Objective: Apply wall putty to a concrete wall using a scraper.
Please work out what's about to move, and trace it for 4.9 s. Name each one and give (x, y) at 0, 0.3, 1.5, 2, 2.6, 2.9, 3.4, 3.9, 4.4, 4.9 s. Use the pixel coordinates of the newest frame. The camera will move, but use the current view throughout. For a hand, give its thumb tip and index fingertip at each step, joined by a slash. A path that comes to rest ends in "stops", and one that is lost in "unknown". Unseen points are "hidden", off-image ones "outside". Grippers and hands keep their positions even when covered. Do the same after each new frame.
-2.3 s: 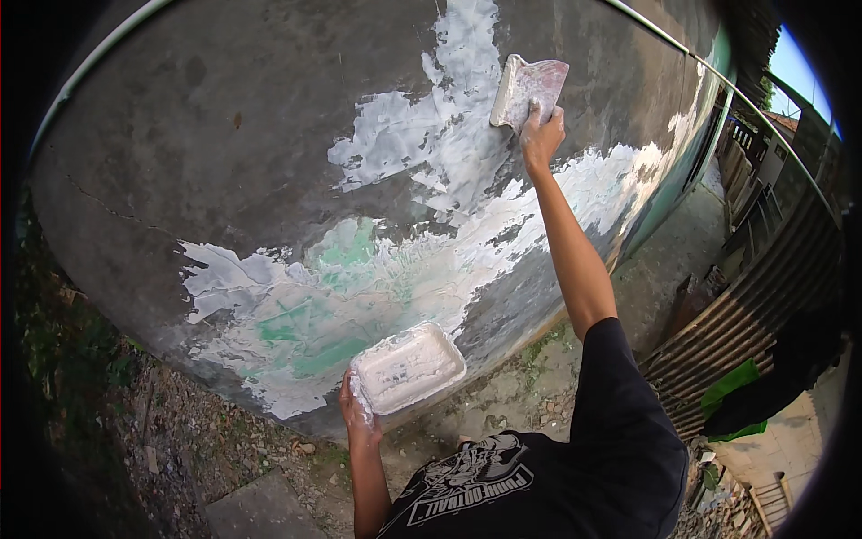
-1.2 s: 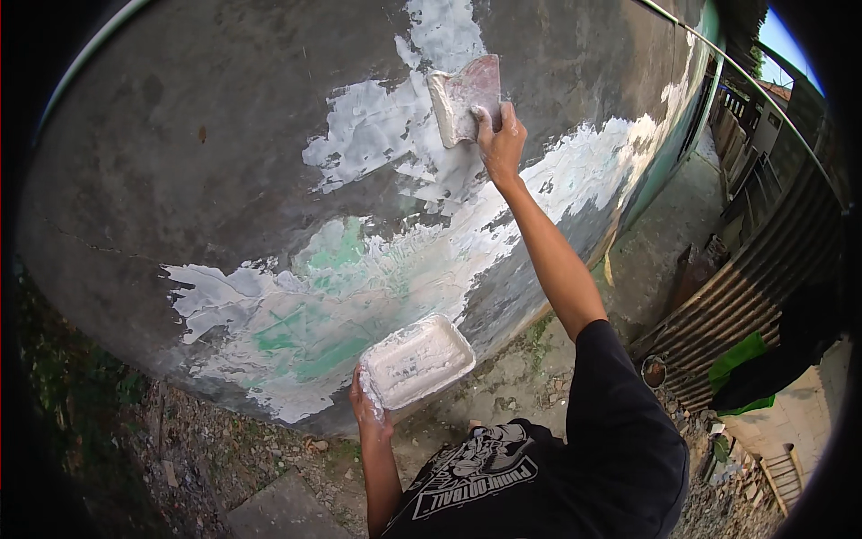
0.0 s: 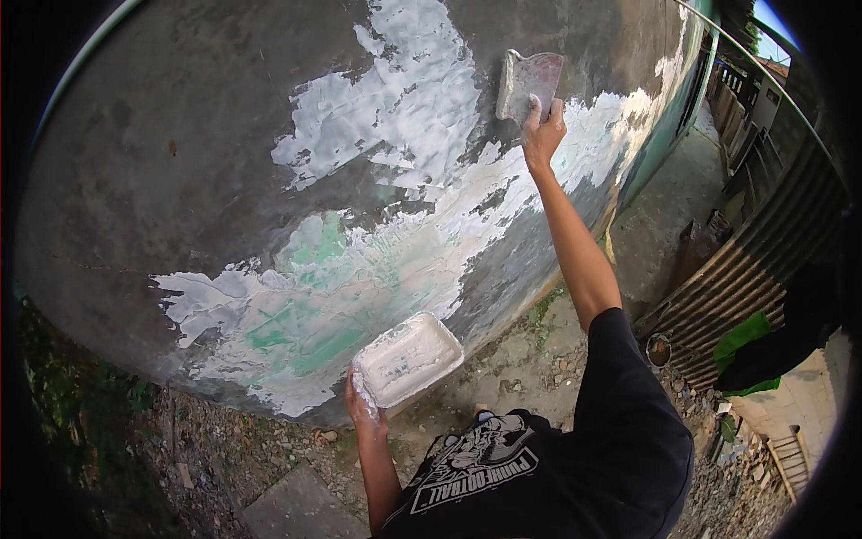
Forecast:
pinkish putty scraper: (529, 86) (422, 213) (437, 200) (513, 100) (342, 186) (298, 141) (280, 70) (286, 130) (287, 183) (287, 207)
white plastic putty tray: (408, 360) (414, 361) (404, 373) (402, 371) (400, 370) (392, 375) (394, 369) (393, 374) (396, 379) (379, 396)
left hand: (356, 373)/(356, 363) (364, 371)/(363, 362) (358, 391)/(354, 383) (355, 386)/(356, 377) (351, 389)/(355, 378) (347, 395)/(350, 384) (348, 390)/(351, 379) (349, 392)/(353, 381) (349, 398)/(354, 387) (339, 419)/(341, 407)
right hand: (532, 101)/(539, 108) (451, 212)/(456, 205) (459, 196)/(462, 193) (520, 115)/(525, 115) (380, 170)/(374, 160) (328, 122)/(319, 108) (317, 65)/(315, 47) (312, 102)/(304, 89) (313, 157)/(301, 143) (317, 181)/(301, 174)

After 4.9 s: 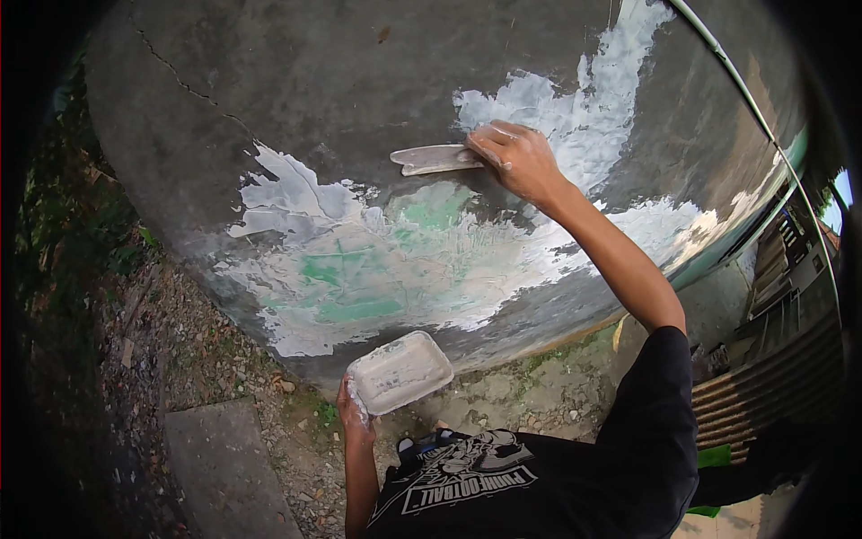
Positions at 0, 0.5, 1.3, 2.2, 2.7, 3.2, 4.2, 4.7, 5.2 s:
pinkish putty scraper: (438, 159) (524, 36) (462, 63) (459, 154) (514, 89) (521, 76) (432, 391) (435, 370) (445, 388)
white plastic putty tray: (400, 373) (413, 367) (410, 366) (406, 377) (399, 382) (399, 389) (431, 390) (422, 393) (408, 404)
left hand: (350, 379)/(355, 369) (362, 366)/(368, 358) (357, 366)/(366, 358) (356, 374)/(363, 366) (351, 379)/(356, 370) (349, 389)/(354, 378) (380, 377)/(390, 369) (366, 379)/(380, 369) (354, 396)/(368, 386)
right hand: (478, 154)/(471, 139) (564, 33)/(576, 20) (505, 76)/(513, 61) (498, 138)/(487, 124) (546, 110)/(556, 98) (553, 85)/(560, 79) (458, 389)/(456, 367) (474, 376)/(450, 367) (490, 388)/(446, 377)

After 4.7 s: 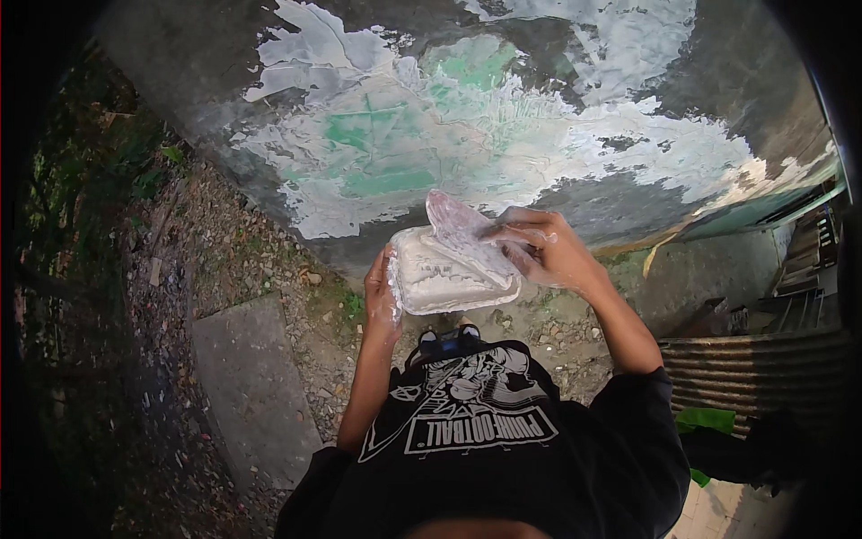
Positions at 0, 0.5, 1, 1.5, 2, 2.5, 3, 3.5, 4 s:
pinkish putty scraper: (469, 239) (478, 262) (447, 278) (447, 278) (448, 271) (436, 284) (429, 287) (427, 297) (435, 274)
white plastic putty tray: (451, 271) (434, 283) (442, 280) (454, 277) (455, 272) (439, 280) (432, 290) stops
left hand: (389, 251)/(407, 242) (375, 270)/(392, 260) (378, 274)/(394, 262) (389, 272)/(404, 260) (392, 264)/(404, 251) (379, 283)/(389, 268) (372, 300)/(379, 282) (377, 301)/(380, 285) (370, 287)/(377, 269)
right hand: (513, 251)/(486, 236) (528, 268)/(480, 249) (494, 268)/(481, 257) (480, 273)/(466, 259) (477, 266)/(462, 252) (463, 278)/(449, 263) (450, 276)/(435, 262) (453, 286)/(435, 271) (446, 261)/(428, 246)

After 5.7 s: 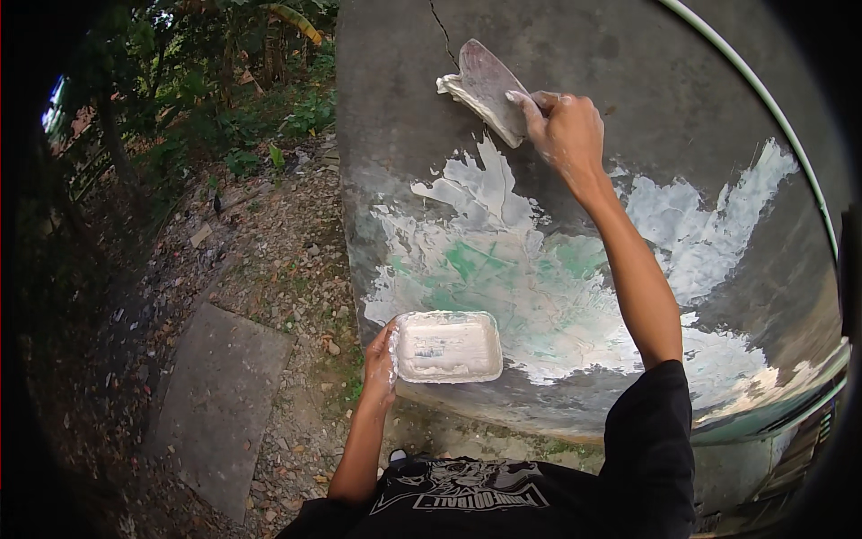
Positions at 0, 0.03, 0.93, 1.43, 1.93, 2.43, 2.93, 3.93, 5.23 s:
pinkish putty scraper: (488, 92) (487, 84) (516, 106) (464, 88) (493, 126) (507, 138) (521, 130) (504, 152) (450, 131)
white plastic putty tray: (447, 346) (446, 347) (424, 359) (423, 364) (414, 370) (410, 375) (424, 374) (425, 369) (430, 374)
left hand: (395, 328)/(406, 318) (394, 329)/(405, 318) (375, 343)/(385, 334) (374, 348)/(385, 340) (365, 356)/(376, 347) (362, 363)/(373, 353) (378, 363)/(384, 351) (380, 357)/(385, 347) (388, 360)/(392, 351)
right hand: (519, 106)/(530, 110) (516, 91)/(528, 98) (525, 110)/(537, 112) (476, 99)/(490, 99) (506, 139)/(519, 139) (521, 149)/(533, 158) (532, 137)/(544, 147) (519, 167)/(530, 175) (465, 145)/(477, 149)

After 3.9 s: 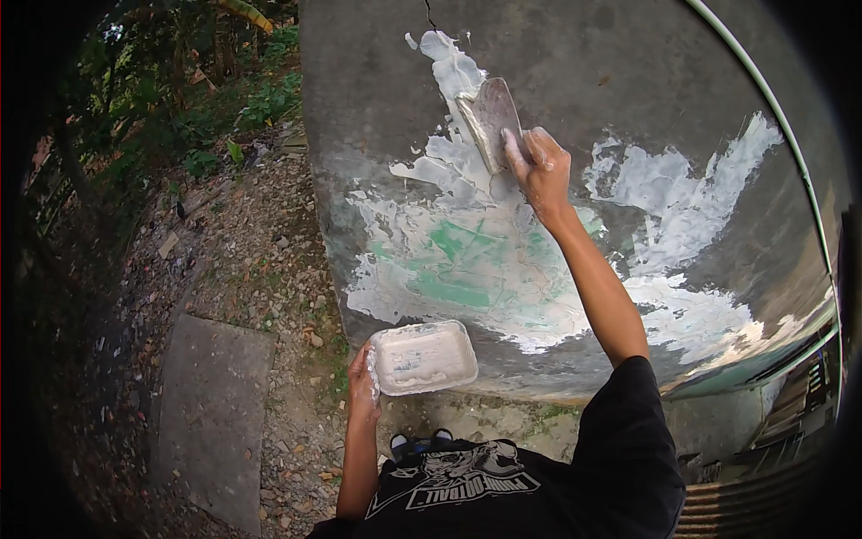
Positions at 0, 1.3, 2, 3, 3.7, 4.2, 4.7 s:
pinkish putty scraper: (492, 124) (433, 105) (429, 59) (465, 8) (422, 353) (423, 363) (440, 351)
left hand: (375, 352)/(379, 339) (384, 354)/(386, 342) (368, 365)/(374, 352) (370, 360)/(373, 348) (356, 343)/(368, 331) (366, 351)/(376, 339) (372, 354)/(381, 339)
right hand: (509, 140)/(522, 148) (450, 119)/(464, 122) (453, 72)/(469, 70) outside/(505, 1) (448, 355)/(446, 332) (442, 366)/(442, 345) (461, 345)/(465, 327)

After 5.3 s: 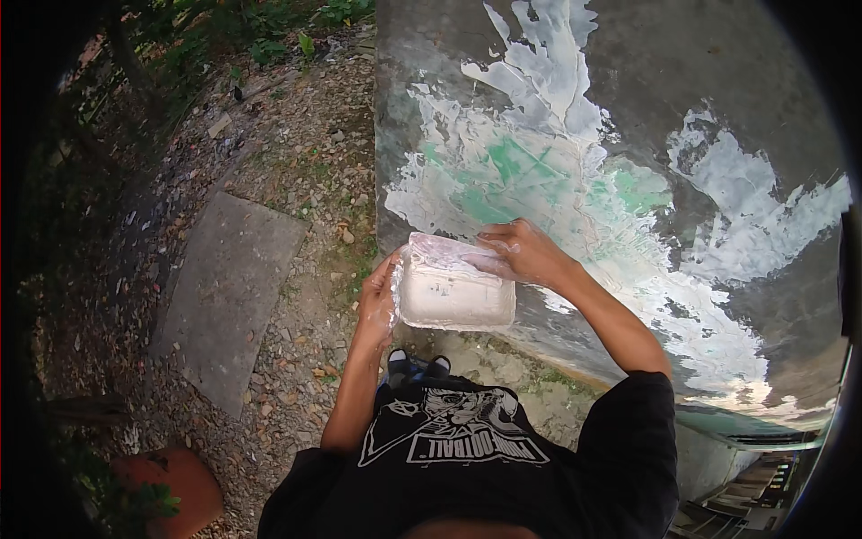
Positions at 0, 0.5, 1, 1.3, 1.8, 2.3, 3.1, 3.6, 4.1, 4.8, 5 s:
pinkish putty scraper: (453, 257) (464, 271) (500, 251) (516, 241) (491, 267) (591, 22) outside outside outside outside outside
white plastic putty tray: (457, 288) (460, 272) (464, 291) (458, 292) (453, 291) (469, 142) (471, 34) (470, 41) (467, 65) (449, 133) (472, 151)
left hand: (398, 261)/(412, 250) (398, 247)/(413, 234) (410, 263)/(424, 248) (396, 263)/(413, 249) (395, 260)/(412, 248) (387, 106)/(406, 98) outside/(423, 3) (403, 1)/(421, 7) (404, 25)/(419, 29) (382, 99)/(399, 95) (405, 117)/(420, 111)
right hand: (474, 262)/(482, 246) (509, 280)/(508, 268) (513, 254)/(528, 241) (536, 243)/(543, 231) (520, 275)/(530, 259) (624, 35)/(636, 45) outside outside outside outside unknown

